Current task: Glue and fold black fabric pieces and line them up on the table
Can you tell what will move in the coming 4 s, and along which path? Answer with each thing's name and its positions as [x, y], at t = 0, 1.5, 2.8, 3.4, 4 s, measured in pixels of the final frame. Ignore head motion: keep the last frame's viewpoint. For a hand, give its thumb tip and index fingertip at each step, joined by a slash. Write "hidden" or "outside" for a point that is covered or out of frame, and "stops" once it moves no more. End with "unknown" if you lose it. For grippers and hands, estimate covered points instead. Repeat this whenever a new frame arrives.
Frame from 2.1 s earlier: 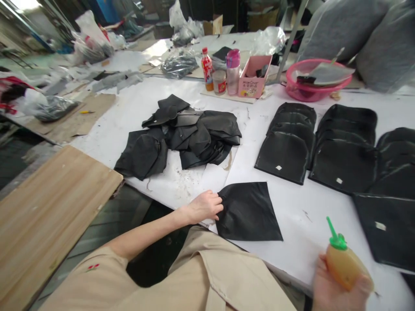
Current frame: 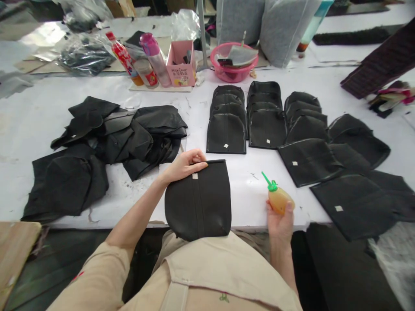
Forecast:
black fabric piece: [198, 200] [211, 186] stops
glue bottle with green nozzle: [279, 200] [259, 184] [259, 200] [260, 212] [258, 223]
left hand: [208, 166]/[203, 166] [227, 215]/[227, 183] stops
right hand: [289, 201]/[283, 196] [253, 187]/[264, 175] [254, 205]/[266, 191] [254, 217]/[267, 204] [254, 227]/[266, 213]

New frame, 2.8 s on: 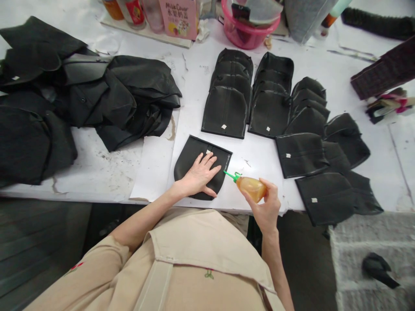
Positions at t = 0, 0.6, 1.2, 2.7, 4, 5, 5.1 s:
black fabric piece: [202, 167] [203, 166] [203, 167] [204, 166] [213, 165] stops
glue bottle with green nozzle: [251, 187] [249, 199] [246, 208] [251, 216] [255, 218] [251, 219] [249, 220]
left hand: [215, 196]/[220, 167] [214, 196]/[219, 167] [214, 196]/[219, 167] [212, 190]/[220, 165] [228, 181]/[227, 159] [214, 187]/[218, 172] [215, 186]/[218, 171]
right hand: [245, 192]/[259, 180] [243, 203]/[258, 192] [241, 212]/[255, 200] [246, 221]/[260, 209] [246, 220]/[266, 214] [242, 223]/[262, 215] [241, 223]/[261, 214]

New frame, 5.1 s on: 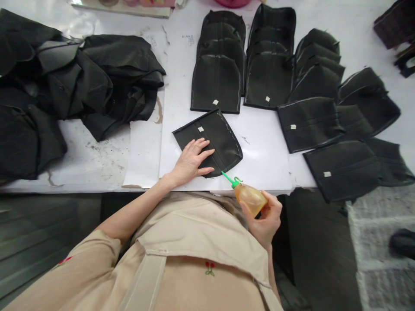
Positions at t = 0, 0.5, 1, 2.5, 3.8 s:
black fabric piece: [208, 143] [209, 144] [210, 144] [211, 144] [219, 145]
glue bottle with green nozzle: [250, 199] [246, 199] [242, 202] [248, 202] [263, 208]
left hand: [211, 168]/[213, 152] [212, 172]/[214, 154] [211, 172]/[215, 154] [207, 171]/[215, 156] [226, 168]/[227, 152]
right hand: [240, 203]/[262, 192] [238, 203]/[259, 193] [233, 206]/[253, 195] [240, 206]/[261, 195] [253, 209]/[277, 205]

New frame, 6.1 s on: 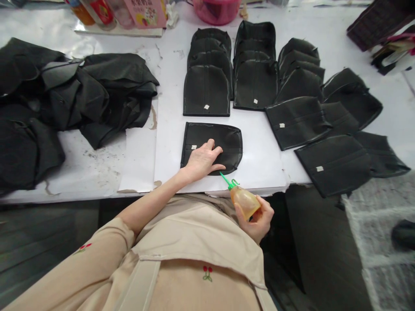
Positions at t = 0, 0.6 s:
glue bottle with green nozzle: [245, 201] [232, 199]
right hand: [235, 204]/[256, 197] [223, 204]/[242, 193]

